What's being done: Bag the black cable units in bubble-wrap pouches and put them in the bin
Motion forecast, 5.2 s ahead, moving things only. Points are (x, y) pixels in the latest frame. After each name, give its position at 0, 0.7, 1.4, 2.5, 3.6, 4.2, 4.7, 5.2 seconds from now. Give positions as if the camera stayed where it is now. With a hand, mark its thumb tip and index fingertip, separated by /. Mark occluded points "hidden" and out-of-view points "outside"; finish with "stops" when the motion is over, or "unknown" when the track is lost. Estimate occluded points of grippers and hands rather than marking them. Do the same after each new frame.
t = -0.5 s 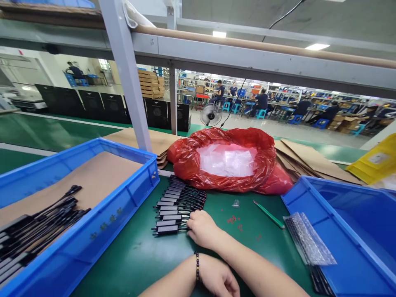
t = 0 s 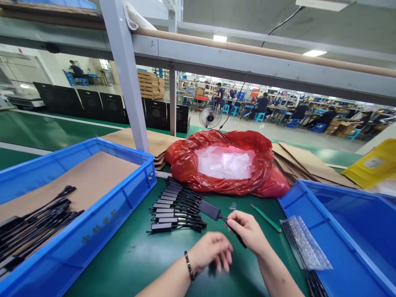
black cable unit: (211, 210) (225, 217) (222, 219) (224, 223) (220, 220) (217, 218) (216, 217) (214, 213)
green utility knife: (267, 219) (267, 219) (257, 211) (234, 217) hidden hidden hidden hidden
left hand: (228, 242)/(229, 248) (223, 231)/(216, 221) (223, 232)/(219, 226) (227, 236)/(221, 227) (225, 231)/(218, 226) (222, 228)/(216, 225) (221, 228)/(216, 223) (219, 225)/(216, 221)
right hand: (225, 221)/(228, 227) (221, 243)/(224, 247) (251, 214)/(250, 211) (234, 217)/(233, 221) (235, 212)/(240, 225) (248, 202)/(254, 202) (243, 176)/(245, 178) (243, 168)/(245, 171)

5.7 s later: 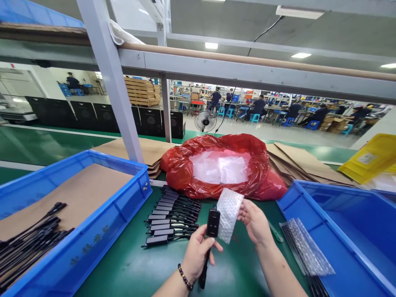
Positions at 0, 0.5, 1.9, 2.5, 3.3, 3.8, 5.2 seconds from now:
black cable unit: (213, 224) (232, 249) (225, 242) (223, 248) (292, 243) (294, 246) hidden
black cable unit: (157, 241) (157, 241) (157, 241) (157, 241) (157, 241) (157, 241) (179, 233)
bubble-wrap pouch: (228, 214) (245, 214) (231, 229) (226, 253) (294, 237) (292, 238) hidden
green utility knife: (275, 233) (275, 233) (275, 233) (275, 233) (270, 225) (255, 217) (255, 217)
left hand: (217, 239)/(216, 228) (231, 267)/(229, 254) (226, 253)/(227, 240) (232, 265)/(230, 254) (229, 256)/(225, 252) (230, 257)/(226, 254) outside
right hand: (241, 205)/(236, 207) (249, 211)/(245, 213) (232, 238)/(235, 248) (230, 228)/(235, 243) (289, 235)/(292, 240) (292, 237)/(295, 241) (199, 237)/(202, 237)

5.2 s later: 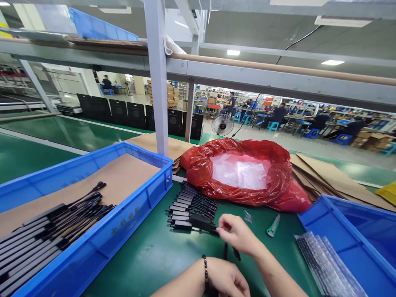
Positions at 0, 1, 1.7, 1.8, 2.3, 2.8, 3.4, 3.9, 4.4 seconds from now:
black cable unit: (202, 223) (236, 228) (233, 233) (233, 233) (236, 233) (237, 233) (238, 235) (233, 230) (235, 225)
green utility knife: (273, 224) (273, 224) (265, 214) (256, 219) hidden hidden hidden hidden hidden
left hand: outside (236, 234)/(235, 233) (224, 223)/(236, 230) (225, 223)/(236, 231) (231, 226)/(235, 232) (234, 228)/(235, 232) (233, 228)/(236, 235) (236, 251)/(234, 231) (237, 239)/(234, 233)
right hand: (220, 230)/(222, 231) (245, 234)/(251, 242) (263, 216)/(259, 215) (259, 221)/(254, 219) (244, 228)/(245, 237) (243, 227)/(245, 237) (241, 230)/(246, 245) (249, 212)/(256, 217) (268, 205)/(271, 206)

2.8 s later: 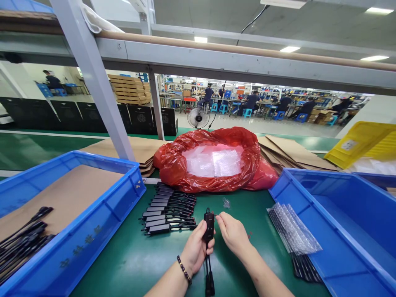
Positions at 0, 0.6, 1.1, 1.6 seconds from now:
black cable unit: (209, 226) (210, 228) (206, 223) (208, 218)
left hand: (207, 221)/(211, 224) (207, 221)/(212, 226) (212, 242)/(211, 223) (212, 231)/(210, 225)
right hand: (218, 217)/(222, 225) (215, 220)/(223, 233) (226, 199)/(233, 203) (242, 189)/(244, 189)

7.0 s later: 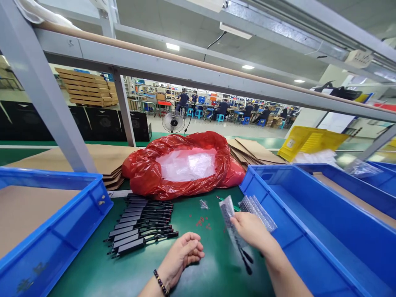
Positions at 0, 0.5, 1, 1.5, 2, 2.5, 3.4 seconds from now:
black cable unit: (230, 221) (245, 218) (247, 217) hidden hidden hidden hidden
black cable unit: (131, 247) (131, 247) (131, 247) (131, 248) (148, 242) (188, 218) (181, 226)
bubble-wrap pouch: (230, 218) (245, 213) (247, 213) hidden hidden hidden hidden
left hand: (198, 240)/(197, 240) (200, 240)/(198, 243) (202, 244)/(200, 249) outside outside (186, 230)/(186, 226) (190, 232)/(187, 223)
right hand: (232, 218)/(234, 225) (242, 212)/(245, 213) (247, 211)/(251, 210) (164, 236)/(165, 235) (164, 238)/(165, 238) (189, 238)/(195, 240) (190, 239)/(197, 244)

